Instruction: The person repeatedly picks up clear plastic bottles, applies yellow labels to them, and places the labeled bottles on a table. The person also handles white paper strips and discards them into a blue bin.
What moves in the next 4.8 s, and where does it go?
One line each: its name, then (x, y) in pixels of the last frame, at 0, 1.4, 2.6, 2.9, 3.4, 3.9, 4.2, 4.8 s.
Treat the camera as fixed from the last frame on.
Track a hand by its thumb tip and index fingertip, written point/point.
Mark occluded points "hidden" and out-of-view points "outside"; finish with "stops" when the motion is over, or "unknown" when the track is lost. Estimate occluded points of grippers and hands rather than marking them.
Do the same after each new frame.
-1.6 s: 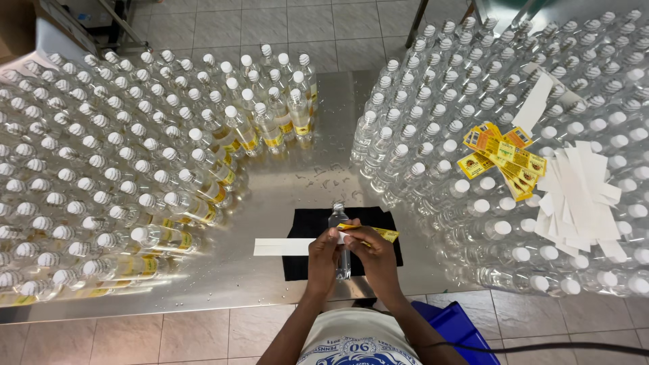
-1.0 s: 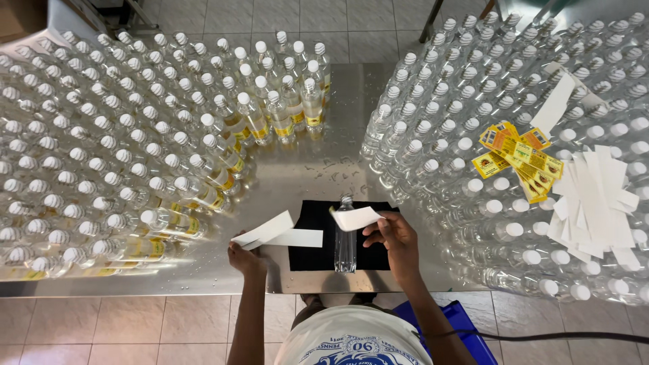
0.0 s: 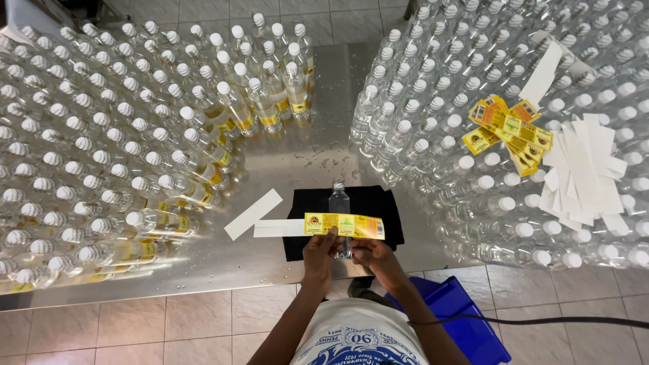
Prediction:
clear plastic bottle: (340, 217) (340, 217) (272, 229) (244, 242) (148, 252) (166, 243) stops
clear plastic bottle: (407, 162) (407, 162) (407, 162) (407, 162) (407, 162) (410, 163) (381, 199) (356, 220)
yellow label: (344, 225) (340, 236) (284, 246) (251, 255) (166, 251) (181, 242) stops
left hand: (336, 233)/(336, 240) (340, 245)/(332, 247) (323, 249)/(303, 217) (294, 259)/(278, 235) (190, 246)/(158, 260) (236, 253)/(204, 252) (325, 253)/(327, 237) (326, 251)/(322, 233)
right hand: (354, 255)/(353, 245) (352, 246)/(366, 238) (307, 261)/(309, 226) (295, 271)/(289, 228) (438, 192)/(442, 183) (398, 161)/(430, 160) (374, 202)/(398, 181) (508, 144)/(497, 138)

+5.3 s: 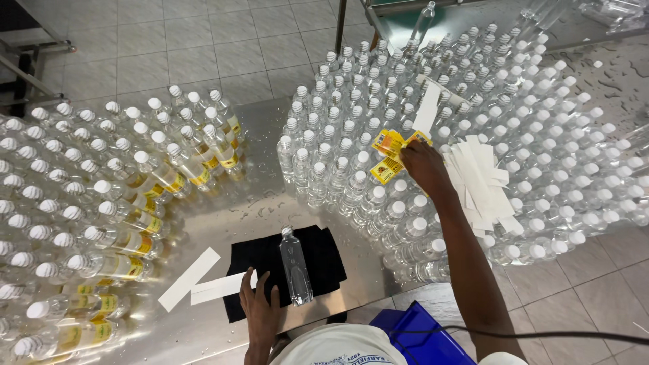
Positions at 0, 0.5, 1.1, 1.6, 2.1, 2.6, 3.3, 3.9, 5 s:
yellow label: (414, 150) (383, 162) (282, 267) (271, 278) (267, 275) (262, 281) (296, 298) (289, 300) (289, 276)
white backing paper strip: hidden (384, 161) (286, 266) (277, 277) (272, 274) (266, 280) (300, 297) (293, 299) (296, 271)
left hand: (276, 293)/(270, 278) (269, 287)/(267, 274) (270, 269)/(279, 276) (265, 277)/(274, 278) (228, 280)/(233, 279) (296, 296)/(294, 275) (292, 288)/(302, 279) (291, 290)/(294, 281) (284, 281)/(290, 277)
right hand: (402, 158)/(406, 164) (394, 170)/(396, 167) (287, 276)/(281, 262) (269, 290)/(268, 265) (302, 299)/(305, 274) (304, 292)/(301, 283) (309, 285)/(305, 286) (302, 288)/(296, 287) (303, 274)/(301, 270)

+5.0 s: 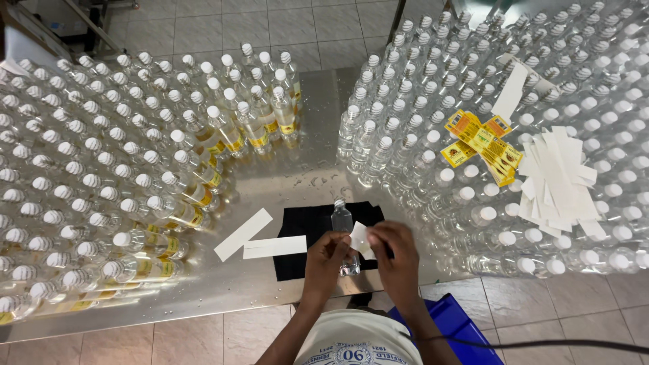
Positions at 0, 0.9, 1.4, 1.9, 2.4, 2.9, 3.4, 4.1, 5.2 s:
clear plastic bottle: (345, 236) (345, 236) (345, 236) (345, 236) (345, 236) (345, 236) (345, 236) (300, 227) (172, 248)
yellow label: (357, 241) (364, 267) (343, 254) (349, 255) (347, 251) (347, 251) (349, 251) (336, 234) (189, 251)
white backing paper strip: (360, 238) (370, 240) (401, 238) (395, 244) stops
left hand: (348, 246)/(354, 243) (348, 269)/(364, 256) (303, 263)/(307, 259) (324, 258)/(319, 255) (326, 257)/(313, 249) (325, 257)/(315, 247) (331, 255)/(315, 245) (341, 257)/(332, 233) (206, 248)/(164, 257)
right hand: (373, 241)/(370, 237) (376, 232)/(366, 233) (430, 235)/(429, 232) (373, 255)/(372, 256) (367, 249)/(368, 249) (363, 251)/(365, 250) (347, 263)/(368, 257) (334, 264)/(378, 222) (352, 279)/(352, 256)

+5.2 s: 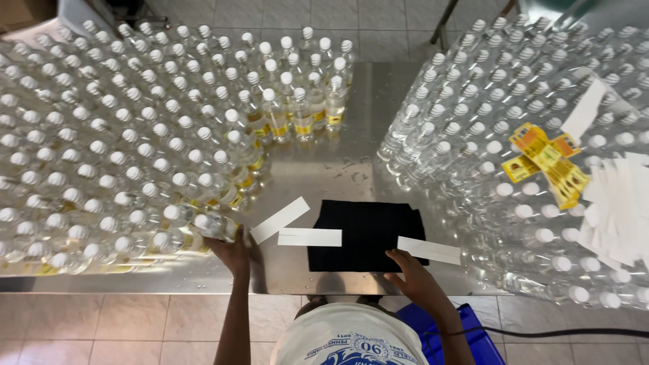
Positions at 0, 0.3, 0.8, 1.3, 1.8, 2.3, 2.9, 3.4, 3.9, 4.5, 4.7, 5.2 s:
clear plastic bottle: (500, 218) (500, 218) (515, 227) (440, 253) (366, 237) stops
yellow label: hidden hidden (571, 172) (571, 172) (563, 169) (568, 157) (479, 170) (413, 226) (397, 250) (407, 255) (412, 255) (386, 239)
white backing paper strip: hidden hidden hidden hidden hidden hidden (469, 169) (403, 222) (392, 246) (402, 251) (406, 253) (381, 236)
left hand: (243, 230)/(202, 233) (223, 236)/(219, 234) (334, 240)/(322, 228) (425, 272)/(404, 232) (371, 231)/(354, 226) (362, 239)/(342, 225) (373, 225)/(391, 232) (386, 229)/(382, 221) (383, 245)/(384, 239) (394, 251)/(398, 243) (398, 255)/(402, 245) (359, 234)/(358, 219)
right hand: (386, 281)/(387, 258) (452, 269)/(450, 254) (501, 218)/(515, 214) (454, 230)/(449, 235) (569, 173)/(573, 164) (558, 172)/(567, 153) (491, 207)/(494, 196) (398, 263)/(414, 235) (388, 259)/(394, 233) (404, 254)/(399, 236) (404, 251)/(399, 245) (430, 258)/(424, 258)

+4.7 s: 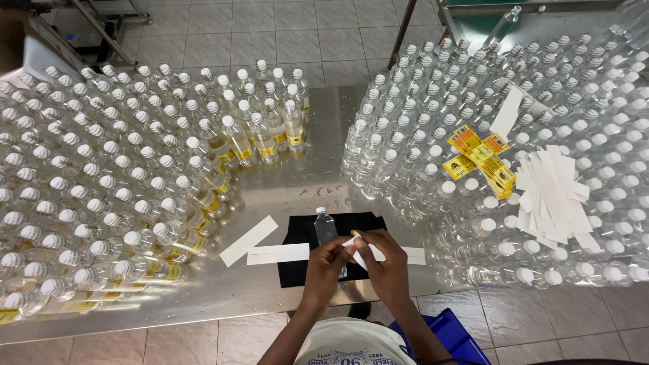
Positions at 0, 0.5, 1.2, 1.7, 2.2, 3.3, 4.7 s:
yellow label: (363, 247) (342, 239) (354, 251) (363, 261) (366, 233) (362, 258) (339, 252)
white backing paper strip: (363, 249) (342, 239) (353, 252) (358, 243) (364, 234) (354, 245) (259, 244)
left hand: (355, 252)/(360, 244) (318, 237)/(318, 225) (345, 242)/(337, 228) (355, 245)/(361, 234) (360, 249)/(367, 228) (343, 239)/(353, 242) (322, 252)/(333, 253)
right hand: (360, 247)/(356, 243) (390, 255)/(385, 256) (369, 239)/(365, 241) (363, 246)/(355, 244) (366, 245)/(364, 237) (367, 254)/(369, 251) (365, 279)/(357, 285)

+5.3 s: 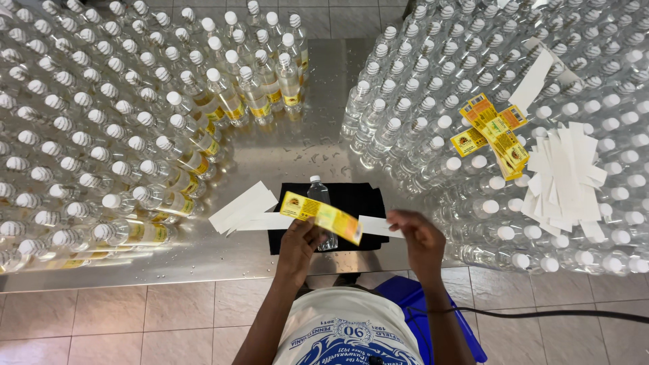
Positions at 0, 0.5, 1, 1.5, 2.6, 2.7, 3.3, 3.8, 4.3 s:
clear plastic bottle: (321, 211) (321, 211) (321, 211) (321, 211) (321, 211) (323, 204) (278, 215) (246, 231) (213, 256)
yellow label: (321, 217) (328, 225) (324, 229) (323, 229) (330, 227) (333, 226) (316, 222) (288, 228) (252, 253)
left hand: (315, 222)/(314, 228) (320, 234)/(319, 236) (319, 237)/(315, 241) (320, 236)/(316, 242) (321, 238)/(307, 236) (317, 241)/(301, 236) (321, 240)/(319, 227) (303, 246)/(273, 219) (272, 267)/(254, 242)
right hand: (401, 227)/(396, 221) (340, 238)/(338, 235) (336, 235)/(340, 242) (335, 234)/(341, 238) (324, 240)/(338, 234) (328, 242)/(340, 233) (311, 252)/(337, 215) (292, 264)/(286, 246) (261, 275)/(241, 241)

